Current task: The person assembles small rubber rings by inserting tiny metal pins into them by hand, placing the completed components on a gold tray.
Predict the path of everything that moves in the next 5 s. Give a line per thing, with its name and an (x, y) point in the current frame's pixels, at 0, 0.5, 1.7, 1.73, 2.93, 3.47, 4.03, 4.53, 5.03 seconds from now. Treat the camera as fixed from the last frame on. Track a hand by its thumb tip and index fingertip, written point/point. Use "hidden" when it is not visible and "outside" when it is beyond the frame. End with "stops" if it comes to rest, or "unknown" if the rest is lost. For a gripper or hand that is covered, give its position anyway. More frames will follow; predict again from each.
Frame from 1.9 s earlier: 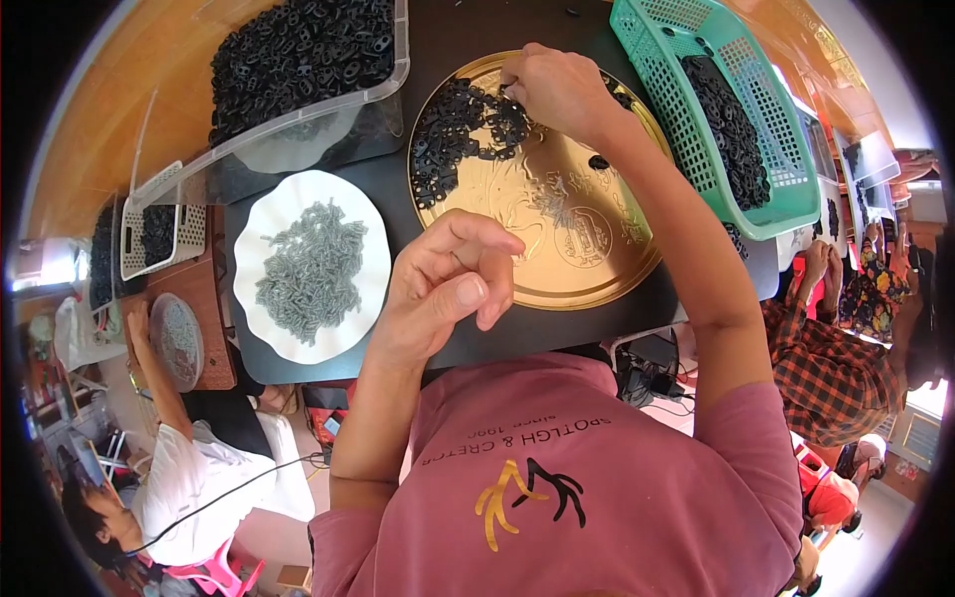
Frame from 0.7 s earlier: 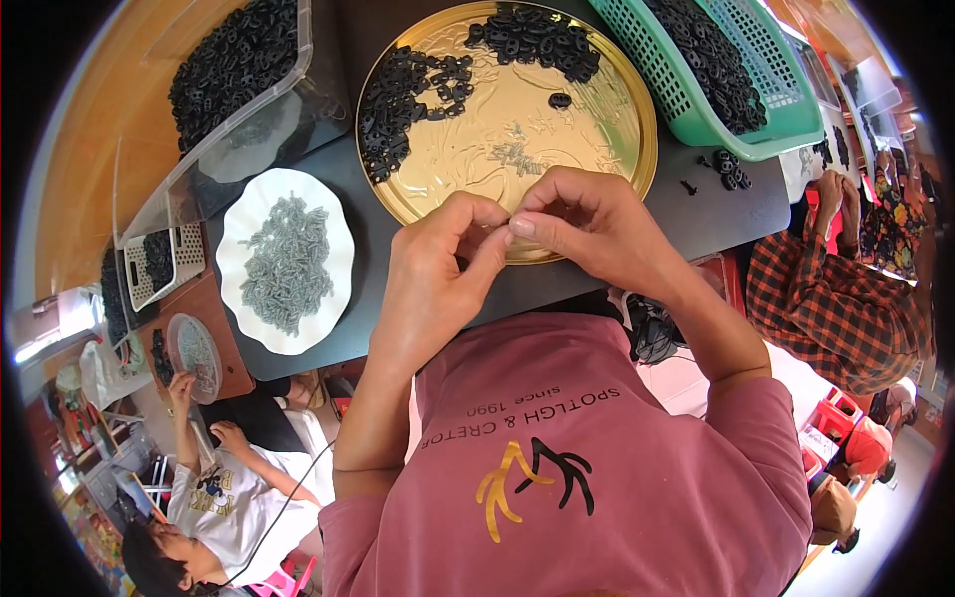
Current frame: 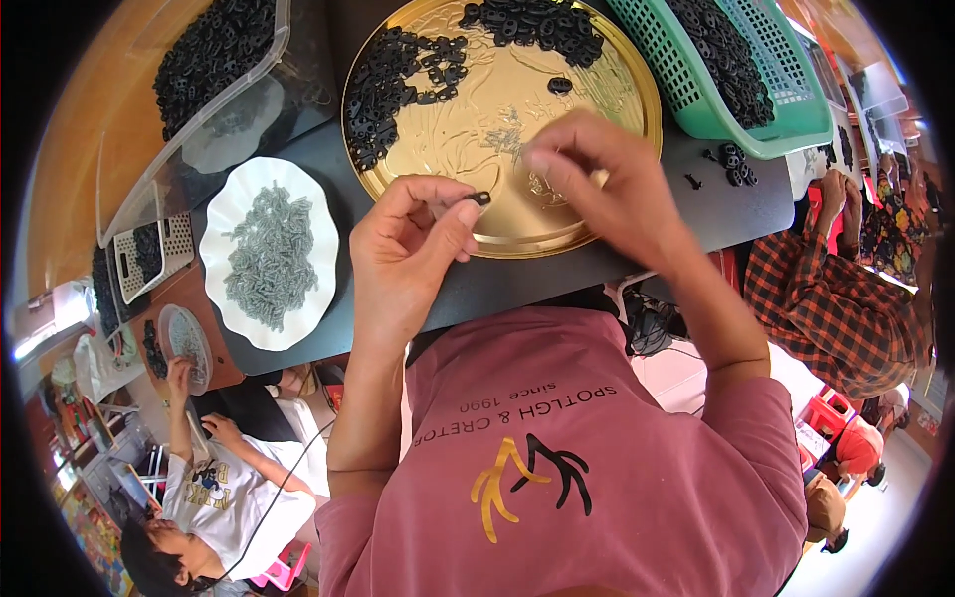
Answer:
small black buckle insert: (480, 197) (463, 187) (454, 146) (455, 142) (476, 110) (475, 108) (477, 112) (483, 111) (488, 113)
tiny metal pin: hidden hidden hidden hidden (492, 128) (495, 128) (505, 114) (494, 122) (497, 118)
left hand: (472, 210)/(465, 194) (455, 198)/(452, 184) (454, 161)/(445, 148) (455, 156)/(446, 142) (474, 123)/(463, 113) (472, 119)/(462, 112) (473, 124)/(463, 119) (482, 123)/(472, 117) (482, 124)/(473, 119)
right hand: (536, 168)/(536, 162) (535, 117)/(532, 108) (537, 128)/(545, 115) (536, 132)/(541, 121) (511, 141)/(515, 130) (519, 134)/(522, 123) (521, 126)/(529, 114) (514, 135)/(523, 119) (511, 129)/(509, 115)

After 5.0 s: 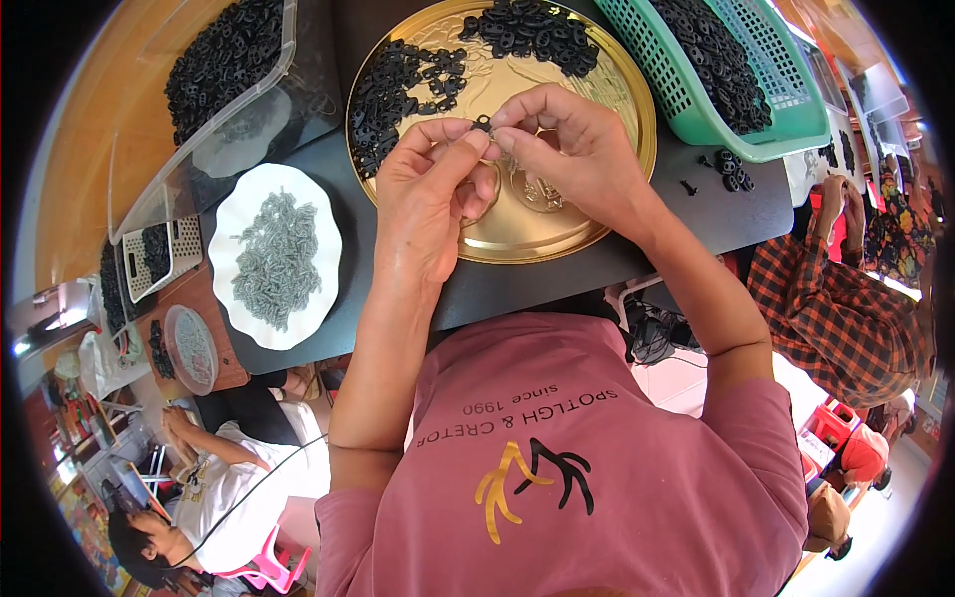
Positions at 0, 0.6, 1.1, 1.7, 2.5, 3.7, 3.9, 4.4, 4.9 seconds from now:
small black buckle insert: (482, 124) (473, 117) (476, 125) (478, 136) (478, 146) (476, 149) (476, 148) (473, 147) (477, 156)
left hand: (476, 135)/(468, 130) (469, 128)/(463, 123) (473, 136)/(466, 132) (477, 148)/(468, 147) (472, 152)/(471, 143) (469, 155)/(468, 149) (472, 155)/(468, 148) (462, 150)/(466, 144) (465, 155)/(470, 155)
right hand: (504, 139)/(503, 126) (505, 126)/(493, 124) (503, 131)/(498, 136) (514, 120)/(506, 117) (502, 133)/(499, 135) (483, 138)/(497, 134) (480, 139)/(493, 138) (509, 116)/(513, 120) (497, 148)/(506, 134)

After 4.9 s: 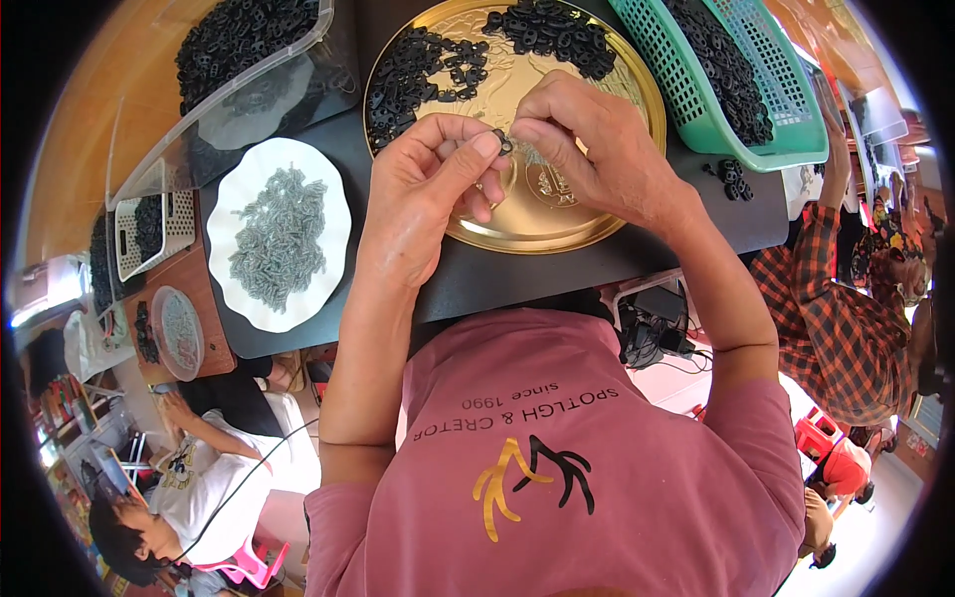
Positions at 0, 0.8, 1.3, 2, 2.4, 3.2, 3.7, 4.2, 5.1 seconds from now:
small black buckle insert: (501, 142) (507, 148) (496, 134) (538, 191) (567, 178) (502, 148) (502, 148) (500, 139) (489, 130)
black oval ring: hidden (575, 91) (575, 91) (575, 91) (575, 91) (545, 96) (536, 103) (528, 107) (528, 114)
left hand: (491, 139)/(494, 141) (496, 143)/(497, 143) (488, 134)/(489, 131) (532, 190)/(531, 192) (557, 177)/(557, 175) (489, 147)/(496, 140) (487, 152)/(499, 135) (482, 142)/(494, 127) (475, 132)/(483, 117)
right hand: (522, 136)/(531, 124) (510, 141)/(523, 133) (529, 117)/(540, 117) (544, 195)/(557, 183) (570, 179)/(581, 171) (557, 106)/(543, 91) (550, 120)/(529, 89) (543, 121)/(534, 96) (539, 125)/(538, 112)

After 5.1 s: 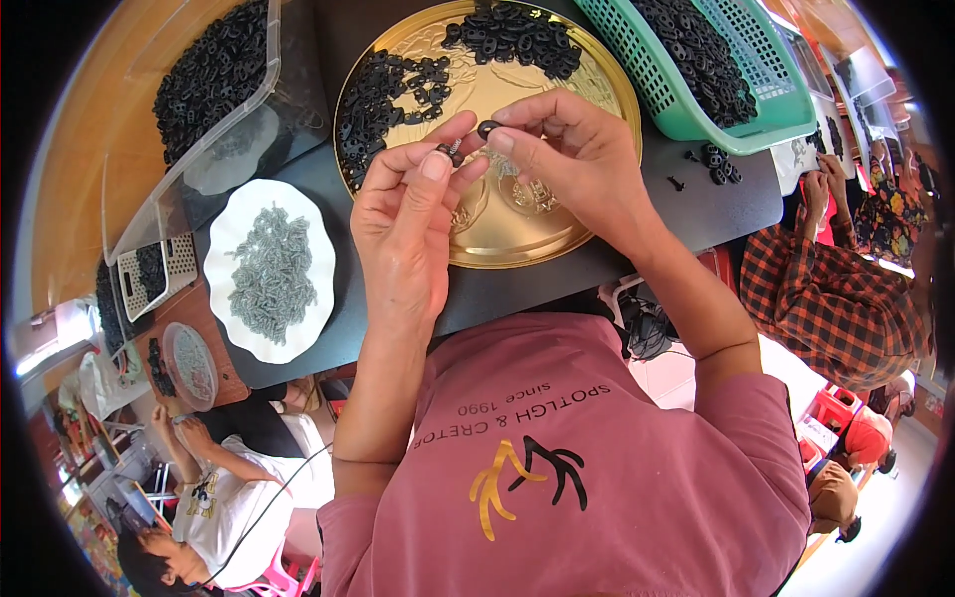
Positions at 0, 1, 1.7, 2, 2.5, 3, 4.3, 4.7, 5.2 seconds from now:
small black buckle insert: (449, 154) (465, 154) (463, 154) (460, 153) (457, 157) (456, 156) (454, 187) (454, 192) (451, 194)
black oval ring: (489, 130) (483, 133) (471, 139) (464, 142) (458, 148) (455, 147) (453, 185) (453, 190) (450, 195)
left hand: (434, 159)/(442, 142) (452, 154)/(455, 151) (448, 155)/(451, 152) (445, 155)/(451, 152) (444, 160)/(450, 158) (446, 156)/(448, 154) (478, 210)/(455, 166) (476, 207)/(455, 171) (474, 209)/(450, 180)
right hand: (501, 140)/(501, 125) (505, 138)/(500, 124) (493, 144)/(486, 128) (486, 147)/(482, 135) (480, 152)/(476, 140) (476, 153)/(472, 141) (468, 167)/(477, 196) (470, 178)/(484, 210) (468, 182)/(478, 209)

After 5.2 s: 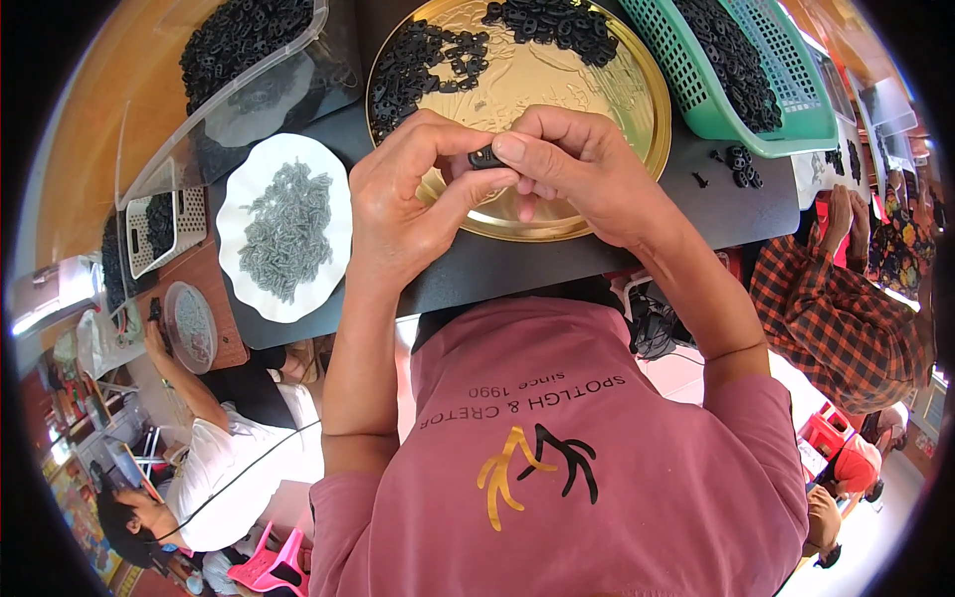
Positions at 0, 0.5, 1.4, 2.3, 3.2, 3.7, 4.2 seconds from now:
small black buckle insert: hidden hidden hidden (518, 69) (506, 106) (521, 182) (446, 173)
left hand: (505, 177)/(485, 144) (502, 190)/(492, 139) (502, 181)/(506, 154) (496, 178)/(499, 159) (470, 146)/(472, 132) (512, 186)/(513, 168) (440, 182)/(446, 166)
right hand: (505, 146)/(510, 176) (514, 157)/(502, 187) (626, 51)/(620, 35) (537, 69)/(535, 59) (519, 104)/(515, 99) (526, 174)/(517, 142) (515, 97)/(514, 90)

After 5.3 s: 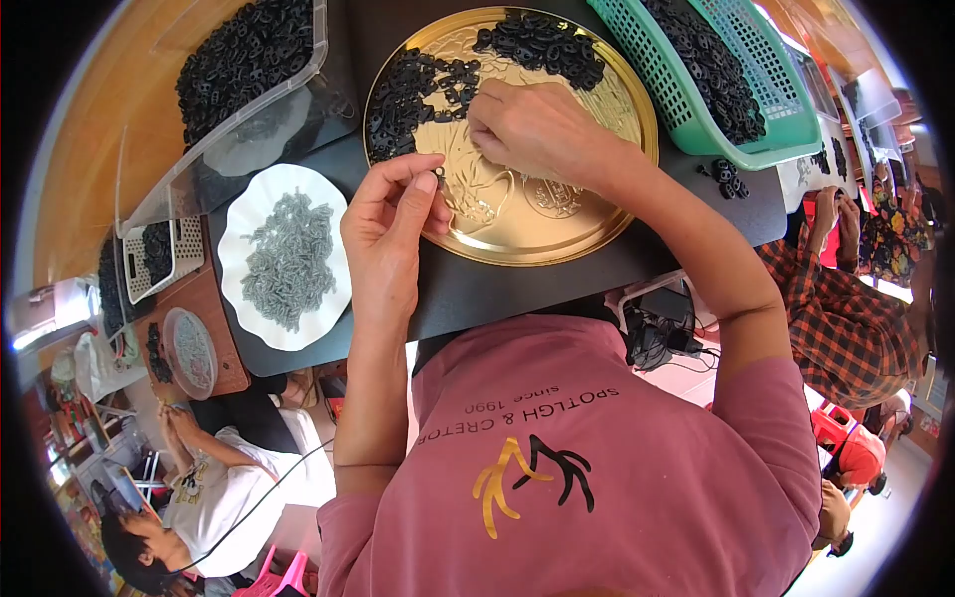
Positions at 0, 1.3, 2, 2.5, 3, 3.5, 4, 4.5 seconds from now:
small black buckle insert: (439, 175) hidden hidden hidden (473, 151) (476, 149) (483, 149) (485, 150)
left hand: (428, 178)/(438, 162) (454, 151)/(454, 131) (476, 162)/(468, 157) (477, 173)/(478, 160) (457, 156)/(466, 143) (460, 150)/(469, 145) (467, 147)/(472, 145) (470, 149)/(472, 146)
right hand: (482, 133)/(492, 124) (488, 132)/(494, 145) (498, 160)/(500, 149) (512, 144)/(513, 135) (508, 149)/(493, 138) (497, 134)/(496, 137) stops

